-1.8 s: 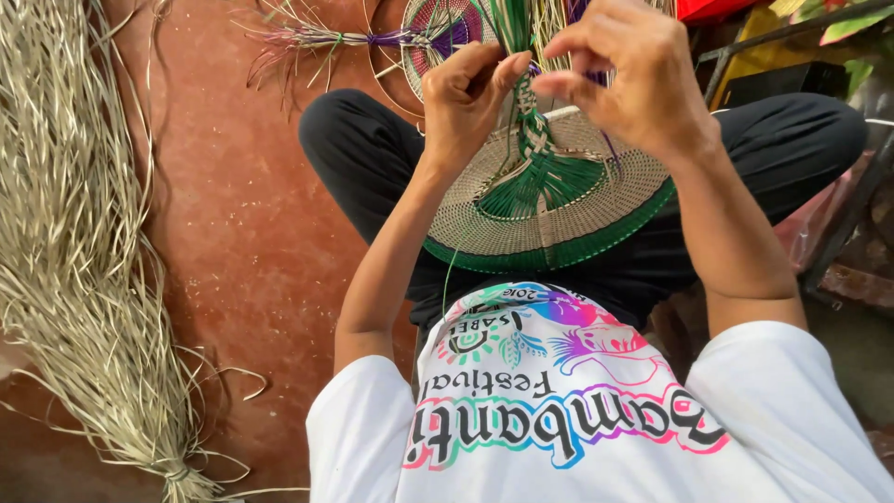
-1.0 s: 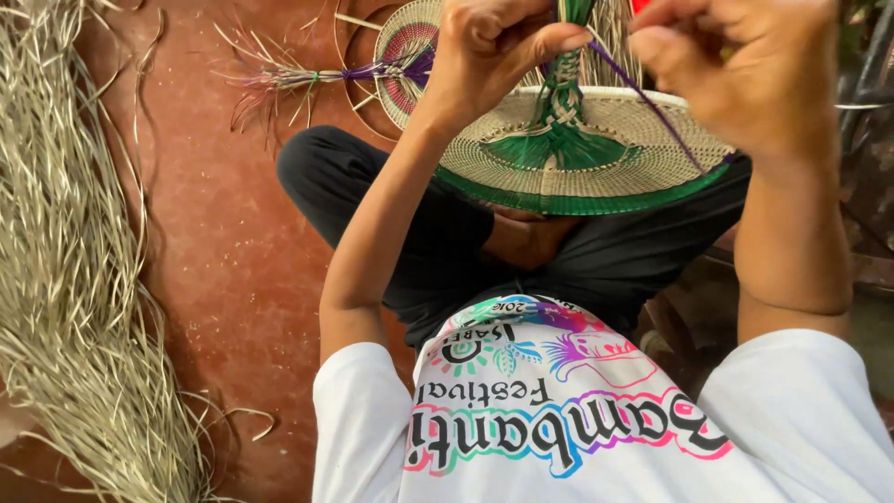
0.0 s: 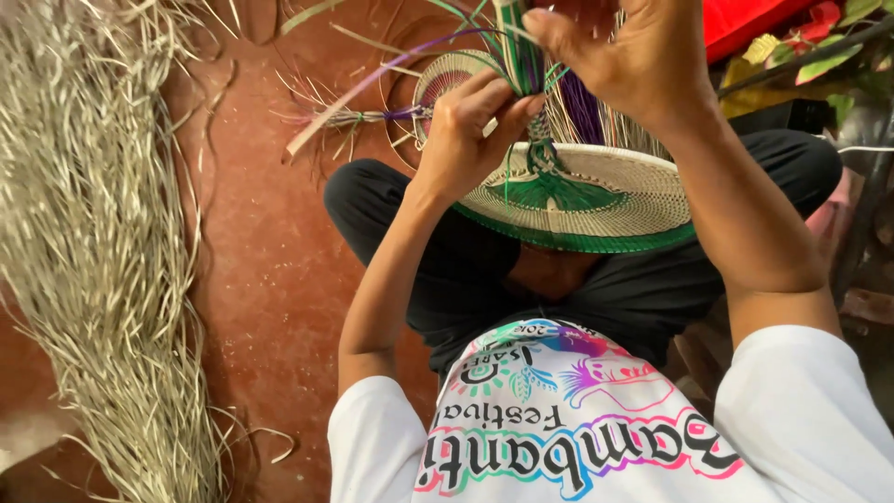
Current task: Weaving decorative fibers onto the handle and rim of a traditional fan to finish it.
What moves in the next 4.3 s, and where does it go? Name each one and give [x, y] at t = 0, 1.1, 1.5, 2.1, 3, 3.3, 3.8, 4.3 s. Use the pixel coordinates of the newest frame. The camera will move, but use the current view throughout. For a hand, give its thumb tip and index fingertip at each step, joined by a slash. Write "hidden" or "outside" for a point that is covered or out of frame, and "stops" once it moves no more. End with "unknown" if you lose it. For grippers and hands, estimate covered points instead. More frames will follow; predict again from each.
green and cream woven fan: [550, 182] [560, 199] [534, 216] [544, 218] [537, 212] [519, 201] stops
left hand: [540, 104]/[535, 104] [492, 148]/[477, 146] [462, 132]/[473, 127] [454, 129]/[438, 142] [459, 144]/[443, 153] [453, 127]/[452, 128] [448, 112]/[453, 111] [458, 137]/[444, 126]
right hand: [530, 19]/[548, 16] [501, 123]/[490, 130] [508, 95]/[491, 81] [482, 154]/[478, 159] [455, 112]/[467, 124] [464, 90]/[457, 75] [474, 213]/[473, 218] [471, 121]/[473, 130]

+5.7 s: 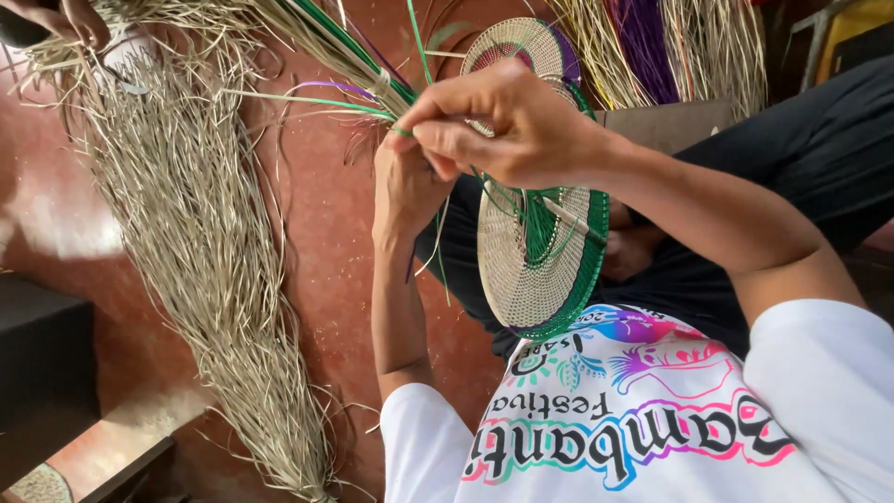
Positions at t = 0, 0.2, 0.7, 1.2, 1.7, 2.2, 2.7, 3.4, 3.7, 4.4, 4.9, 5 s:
green and cream woven fan: [536, 207] [530, 195] [582, 127] [556, 158] [543, 186] [535, 191] [534, 212] [517, 226] [520, 226] [499, 195] stops
left hand: [457, 150]/[450, 145] [445, 148]/[438, 140] [477, 96]/[463, 75] [482, 95]/[479, 94] [466, 127]/[465, 131] [450, 135]/[445, 126] [463, 157]/[457, 139] [450, 179]/[440, 163] [463, 174]/[447, 169] [411, 131]/[415, 125] [409, 141]/[413, 143] [408, 141]/[411, 149]
right hand: [430, 137]/[405, 146] [439, 118]/[439, 102] [498, 114]/[523, 90] [530, 155]/[526, 75] [469, 134]/[456, 110] [487, 173]/[466, 148] [517, 189]/[505, 160] [451, 188]/[450, 190] [439, 172]/[434, 177] [483, 281]/[469, 263] [477, 288]/[464, 263] [476, 287]/[464, 263]

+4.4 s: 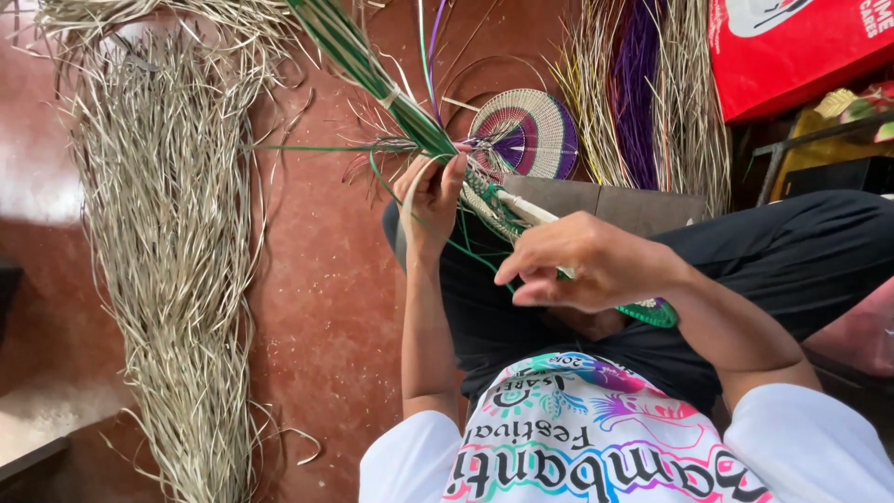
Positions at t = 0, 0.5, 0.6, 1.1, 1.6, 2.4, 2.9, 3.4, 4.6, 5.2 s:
green and cream woven fan: [538, 231] [532, 230] [531, 232] [524, 233] [523, 236] [513, 245] [515, 254] [521, 224] [551, 253] [549, 249]
left hand: [461, 159]/[464, 155] [454, 167]/[455, 170] [454, 166]/[453, 175] [456, 168]/[457, 162] [456, 170]/[457, 165] [439, 179]/[442, 184] [447, 187]/[438, 186] [464, 165]/[473, 156] [516, 160]/[509, 167] [519, 152]/[501, 168]
right hand: [520, 302]/[509, 283] [506, 309]/[496, 285] [505, 308]/[495, 284] [505, 311]/[495, 285] [505, 315]/[494, 289] [427, 162]/[408, 127] [461, 227]/[472, 200] [554, 127]/[505, 127] [530, 137]/[535, 123] [515, 221]/[514, 211]

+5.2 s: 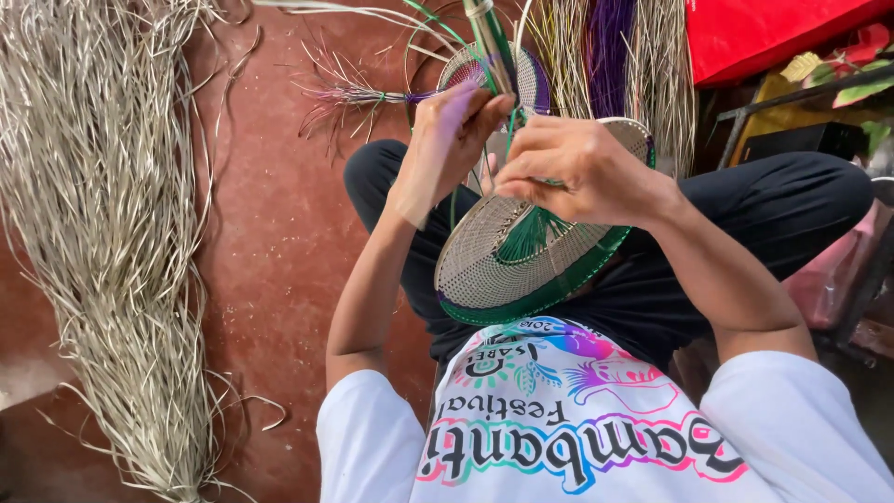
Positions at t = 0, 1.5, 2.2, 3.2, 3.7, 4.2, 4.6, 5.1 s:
green and cream woven fan: [542, 217] [543, 218] [557, 211] [534, 208] [524, 211] [542, 204] [543, 216] [549, 210]
left hand: [514, 106]/[491, 124] [531, 134]/[511, 128] [532, 118]/[545, 109] [491, 130]/[475, 120] [461, 122]/[457, 123] [474, 150]/[474, 123] [506, 114]/[512, 105] [520, 117]/[521, 103]
right hand: [508, 186]/[507, 174] [557, 129]/[560, 134] [622, 111]/[612, 38] [522, 140]/[519, 139] [691, 39]/[601, 45] [476, 152]/[470, 109] [509, 121]/[514, 86] [528, 48]/[534, 55]

